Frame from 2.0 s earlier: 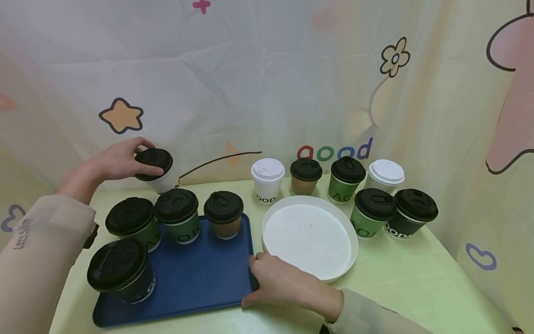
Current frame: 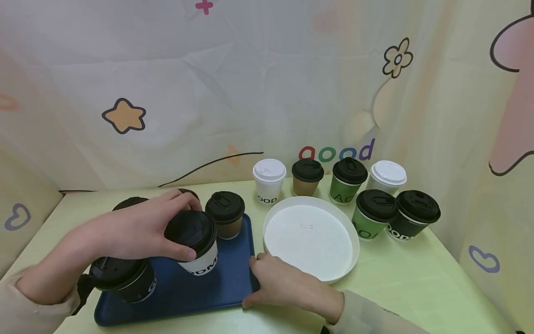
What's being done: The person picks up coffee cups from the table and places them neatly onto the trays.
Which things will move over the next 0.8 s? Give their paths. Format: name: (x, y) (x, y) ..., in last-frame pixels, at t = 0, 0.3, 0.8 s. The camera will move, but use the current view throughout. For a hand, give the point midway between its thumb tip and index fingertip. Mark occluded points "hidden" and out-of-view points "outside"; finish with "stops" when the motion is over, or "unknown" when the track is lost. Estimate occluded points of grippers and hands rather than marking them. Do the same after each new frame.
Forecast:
white coffee cup with black lid: (194, 242) (191, 259) (186, 261)
left hand: (206, 229) (204, 246) (198, 251)

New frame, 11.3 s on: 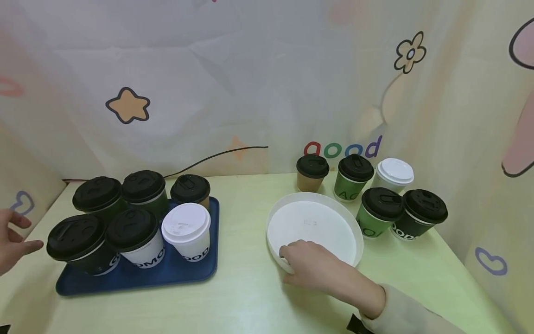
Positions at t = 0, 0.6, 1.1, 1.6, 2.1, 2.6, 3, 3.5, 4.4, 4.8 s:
white round tray: (315, 233) (314, 234) (304, 233) (299, 235) (298, 236) (294, 237) stops
right hand: (288, 266) (293, 262) (287, 266) (281, 269) (280, 269) (276, 271) (271, 268) (288, 217) (373, 211) (385, 214)

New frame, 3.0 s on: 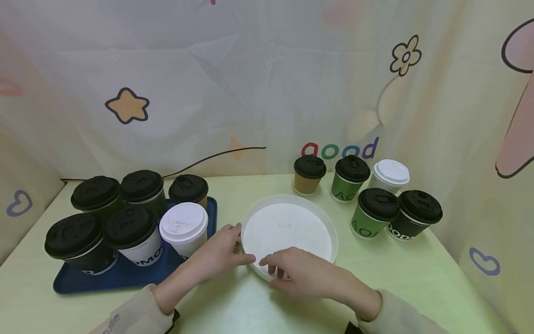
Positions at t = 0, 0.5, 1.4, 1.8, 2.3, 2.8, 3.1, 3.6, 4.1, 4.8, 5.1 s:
green coffee cup with black lid: (375, 212) (375, 212) (375, 212) (375, 212) (374, 211) (372, 208) (366, 199) (336, 198) (289, 212) (259, 217) (257, 218)
right hand: (268, 267) (285, 217) (369, 211) (381, 215) (366, 210) (363, 203) (358, 196) (333, 197) (289, 210) (263, 215) (260, 216)

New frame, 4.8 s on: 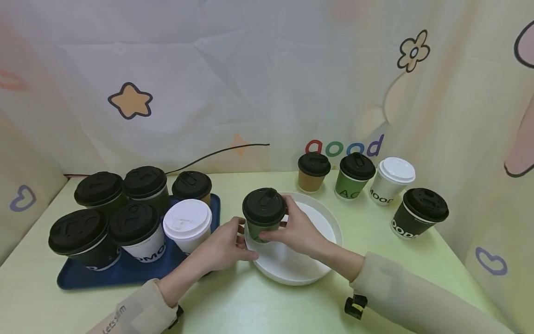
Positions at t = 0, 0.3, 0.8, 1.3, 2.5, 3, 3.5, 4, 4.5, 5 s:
black coffee cup with black lid: (420, 212) (420, 212) (420, 212) (420, 212) (420, 212) (422, 213) (420, 210) (398, 205) (365, 196) (321, 195)
right hand: (266, 213) (264, 214) (273, 214) (311, 209) (398, 221) (414, 212) (408, 206) (385, 199) (356, 193) (319, 195)

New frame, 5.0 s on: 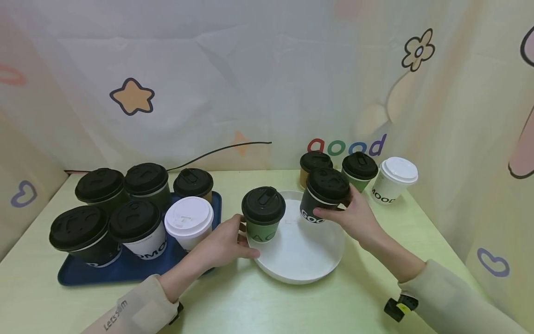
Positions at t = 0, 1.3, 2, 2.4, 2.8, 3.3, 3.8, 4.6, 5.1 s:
black coffee cup with black lid: (324, 195) (293, 193) (286, 190) stops
right hand: (321, 194) (291, 192) (288, 191) (293, 193) (315, 189) (346, 189) (379, 191) (386, 182) (386, 179)

